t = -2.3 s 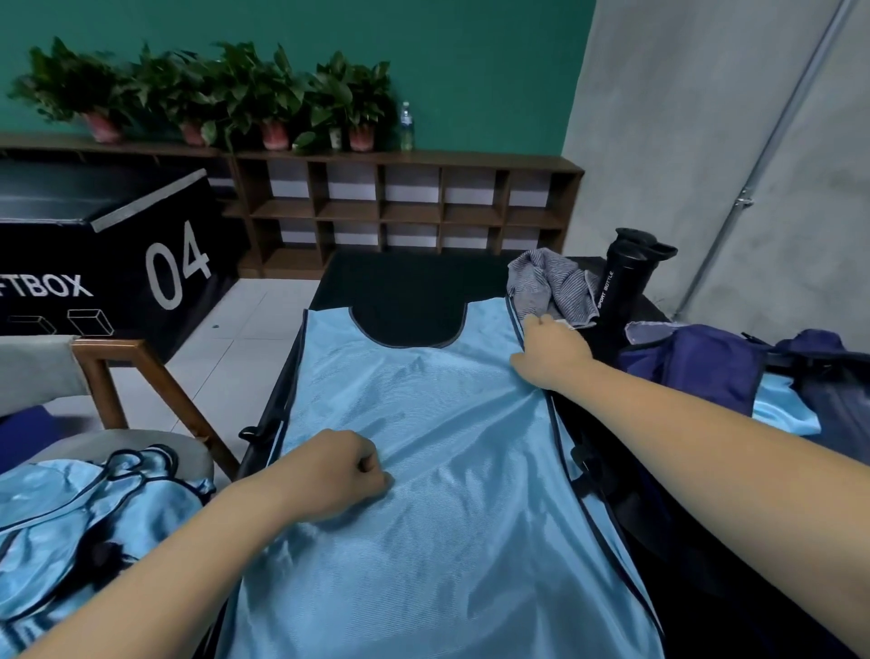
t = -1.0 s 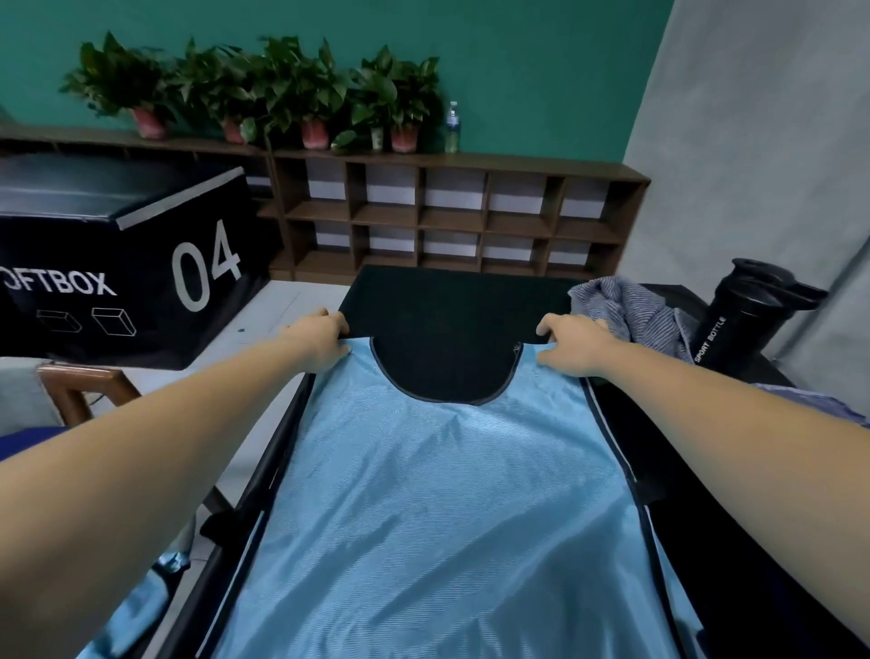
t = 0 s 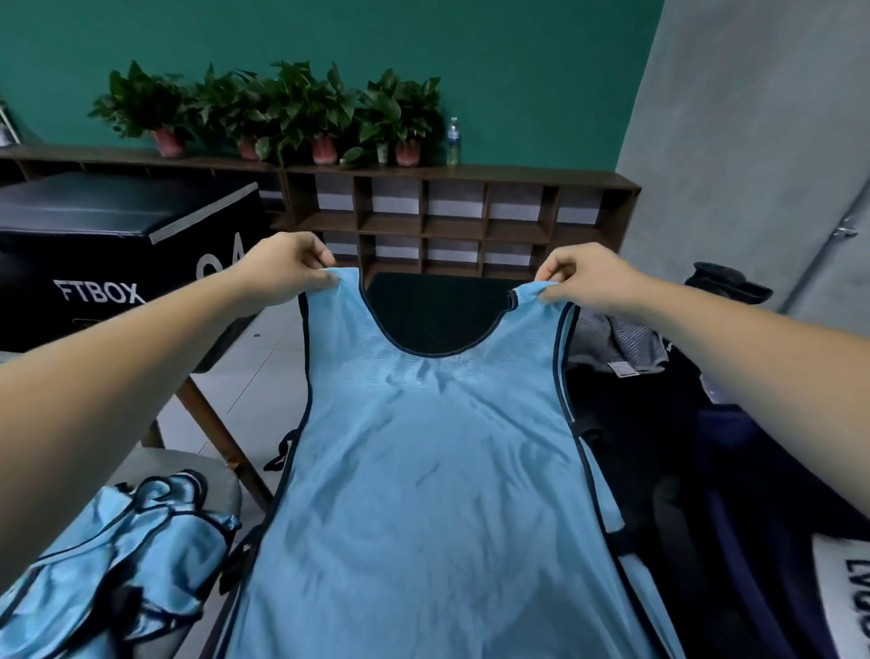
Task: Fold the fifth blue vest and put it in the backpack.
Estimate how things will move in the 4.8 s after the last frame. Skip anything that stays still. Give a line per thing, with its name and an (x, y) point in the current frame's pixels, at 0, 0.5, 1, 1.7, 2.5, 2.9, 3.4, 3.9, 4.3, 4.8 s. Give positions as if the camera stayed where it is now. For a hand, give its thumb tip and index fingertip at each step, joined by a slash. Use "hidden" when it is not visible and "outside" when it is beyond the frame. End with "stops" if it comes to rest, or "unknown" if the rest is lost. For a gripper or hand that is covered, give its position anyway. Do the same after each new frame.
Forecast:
light blue vest with black trim: (435, 489) (455, 641) outside outside (452, 641) (445, 633) (511, 620) (529, 596) (555, 638) (540, 633)
left hand: (339, 278)/(329, 272) (305, 427)/(295, 427) outside outside (242, 617)/(218, 623) (294, 497)/(283, 495) (427, 414)/(418, 408) (478, 403)/(481, 378) (512, 589)/(522, 574) outside
right hand: (545, 305)/(544, 293) (600, 442)/(596, 436) outside outside outside outside outside outside outside outside

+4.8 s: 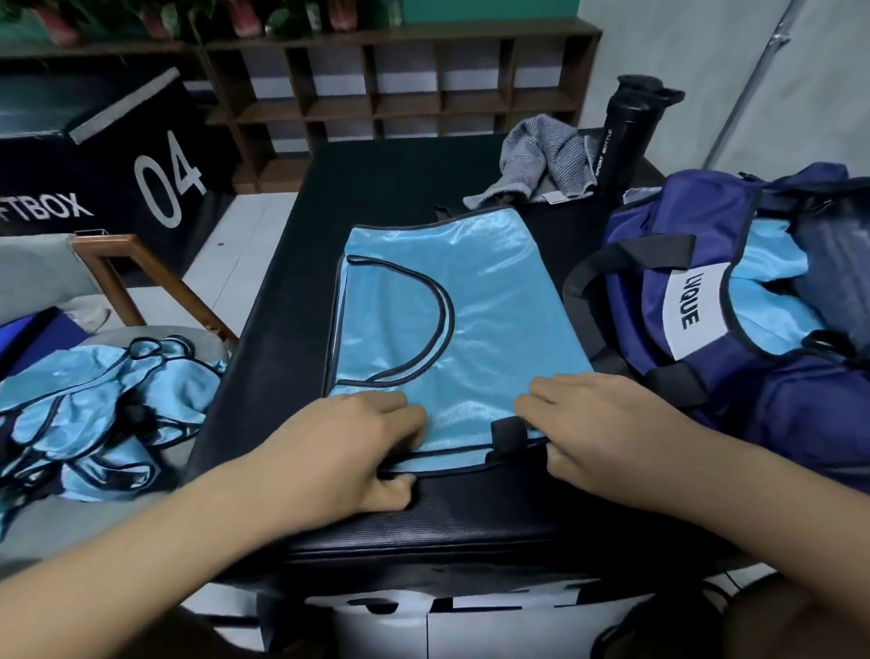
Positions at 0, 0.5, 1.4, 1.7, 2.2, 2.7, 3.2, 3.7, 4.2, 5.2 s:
light blue vest with black trim: (449, 340) (440, 322) (451, 369) (452, 358) (441, 360) (454, 357) (465, 350) (439, 345) (444, 347) (414, 351)
left hand: (412, 488)/(405, 453) (363, 421)/(362, 410) (361, 313)/(358, 315) (376, 304)/(373, 300) (414, 324)/(411, 314) (453, 351)/(484, 330) (458, 344)/(455, 285) (370, 278)/(374, 259) (356, 301)/(341, 296) (317, 329)/(298, 324)
right hand: (576, 447)/(559, 435) (541, 393)/(556, 385) (524, 306)/(524, 291) (516, 290)/(527, 261) (511, 345)/(525, 347) (524, 353)/(534, 310) (498, 335)/(506, 266) (434, 362)/(444, 334) (316, 413)/(340, 388) (284, 402)/(302, 404)

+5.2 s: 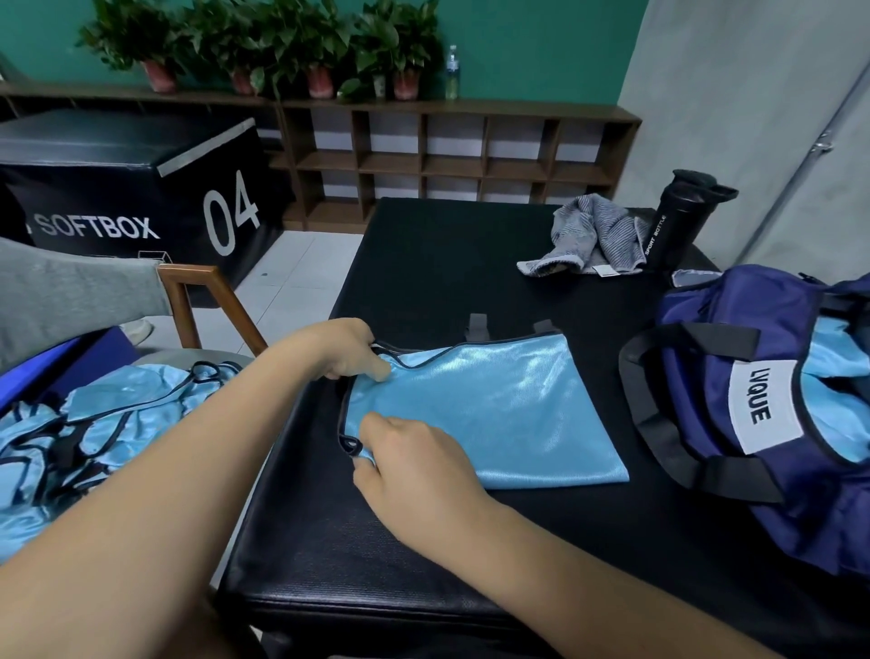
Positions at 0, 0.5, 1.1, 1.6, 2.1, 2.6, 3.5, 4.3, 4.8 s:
light blue vest with black trim: (487, 412) (496, 399) (535, 419) (540, 415) (527, 410) (529, 406) (524, 462) (628, 448) outside
left hand: (383, 377)/(365, 369) (429, 314)/(428, 300) (537, 349)/(539, 341) (532, 439)/(536, 418) (510, 503)/(510, 468) (493, 440)/(481, 440) (478, 431)/(452, 436) (595, 390)/(600, 353) outside
right hand: (360, 448)/(379, 452) (447, 443)/(451, 415) (579, 482)/(588, 464) (610, 465)/(600, 438) (554, 496)/(549, 443) (559, 468)/(555, 448) (551, 421)/(585, 438) (591, 431)/(570, 302) outside

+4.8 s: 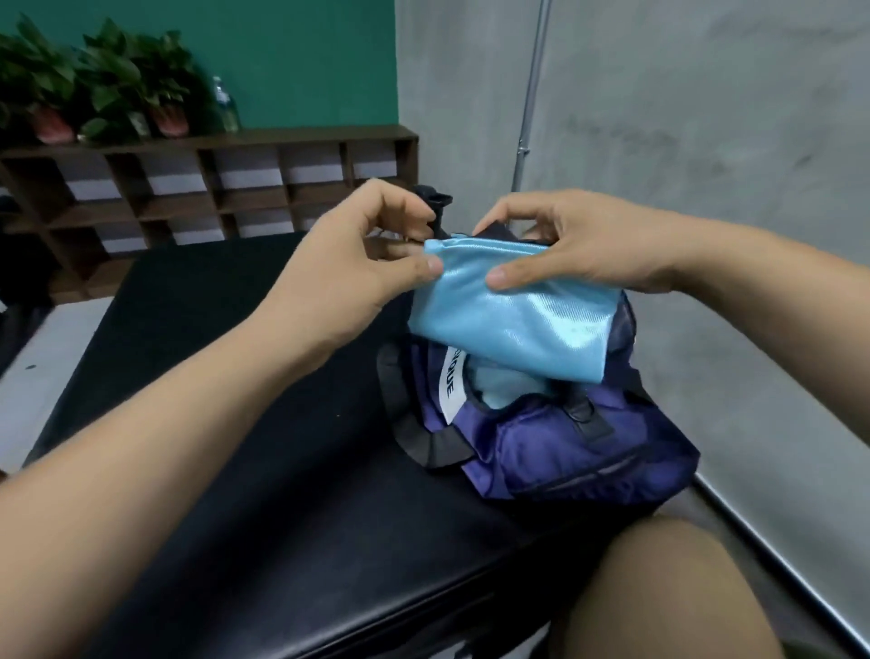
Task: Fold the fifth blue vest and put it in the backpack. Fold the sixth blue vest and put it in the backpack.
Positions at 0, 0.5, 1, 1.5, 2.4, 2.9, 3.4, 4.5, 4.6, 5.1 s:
light blue vest with black trim: (517, 306) (595, 323) (541, 338) (536, 344) (520, 333) (480, 387) stops
left hand: (438, 271)/(426, 228) (519, 340)/(536, 337) (506, 379)/(496, 341) (503, 375)/(496, 333) (460, 323)/(473, 305) (174, 426)/(186, 408) outside outside outside outside
right hand: (492, 283)/(477, 250) (535, 322)/(541, 305) (490, 334)/(476, 324) (511, 330)/(500, 310) (497, 305)/(492, 293) (253, 397)/(253, 372) (27, 545)/(39, 516) outside stops

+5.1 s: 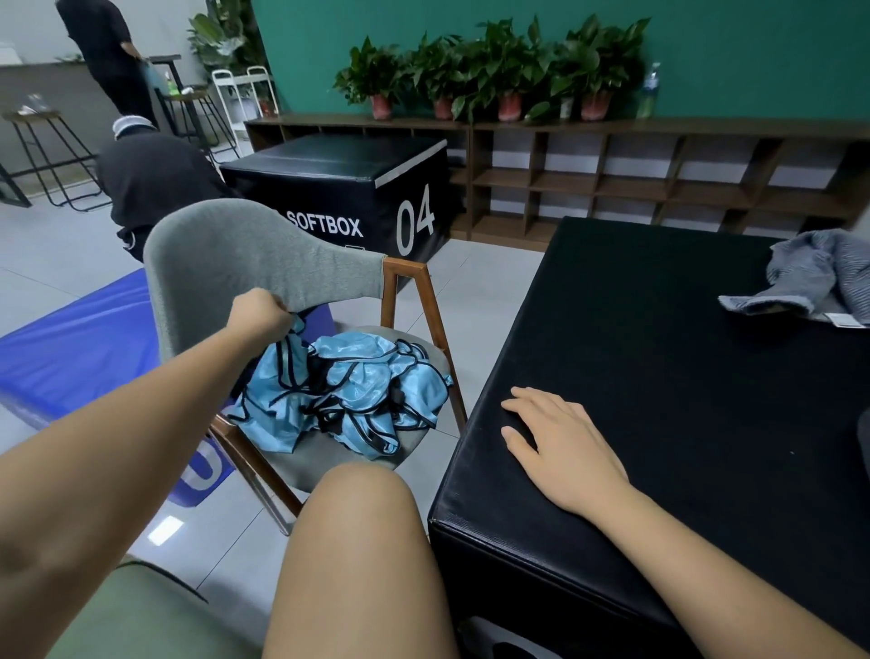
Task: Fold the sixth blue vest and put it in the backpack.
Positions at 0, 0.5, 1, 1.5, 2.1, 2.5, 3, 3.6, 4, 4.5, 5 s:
light blue vest with black trim: (281, 387) (282, 345) (338, 262) (587, 311) (743, 434) (740, 458) (704, 471) (763, 477) (780, 479) (782, 425) (803, 360)
left hand: (284, 323)/(283, 329) (266, 169)/(268, 172) outside outside (611, 232)/(598, 205) (591, 520)/(585, 499) (571, 490)/(568, 480) (741, 332)/(687, 328) outside/(755, 258) (761, 195)/(700, 226) (701, 491)/(652, 493)
right hand: (512, 423)/(505, 398) (500, 405)/(499, 379) (439, 324)/(480, 253) (699, 265)/(718, 280) outside outside (802, 339)/(818, 303) (722, 368)/(741, 378) (780, 325)/(764, 301) outside outside

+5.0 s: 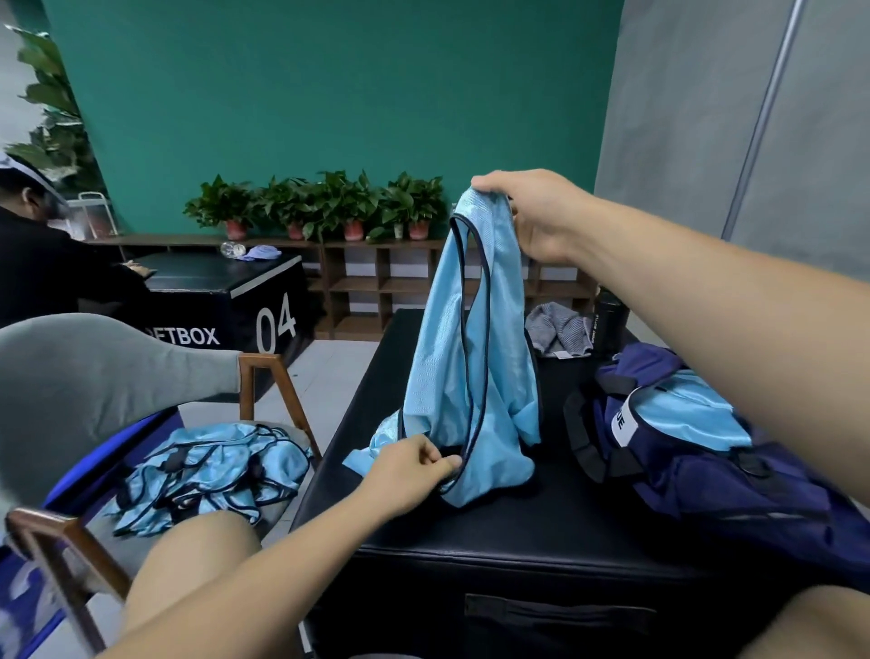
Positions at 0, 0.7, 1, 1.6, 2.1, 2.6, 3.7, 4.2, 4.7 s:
light blue vest with black trim: (469, 360) (485, 354) (463, 363) (437, 335) (438, 335) (467, 432) (461, 466) (457, 456) (459, 454)
left hand: (459, 458)/(437, 471) (393, 415)/(384, 426) (335, 303)/(330, 319) (233, 51)/(238, 75) outside (310, 120)/(297, 141) (396, 311)/(383, 327) (403, 300)/(390, 303) (398, 328)/(385, 325)
right hand: (472, 188)/(472, 195) (511, 178)/(517, 186) (538, 158)/(545, 161) outside/(627, 31) outside (631, 75)/(646, 110) (520, 309)/(527, 310) (529, 301)/(533, 308) (516, 330)/(520, 329)

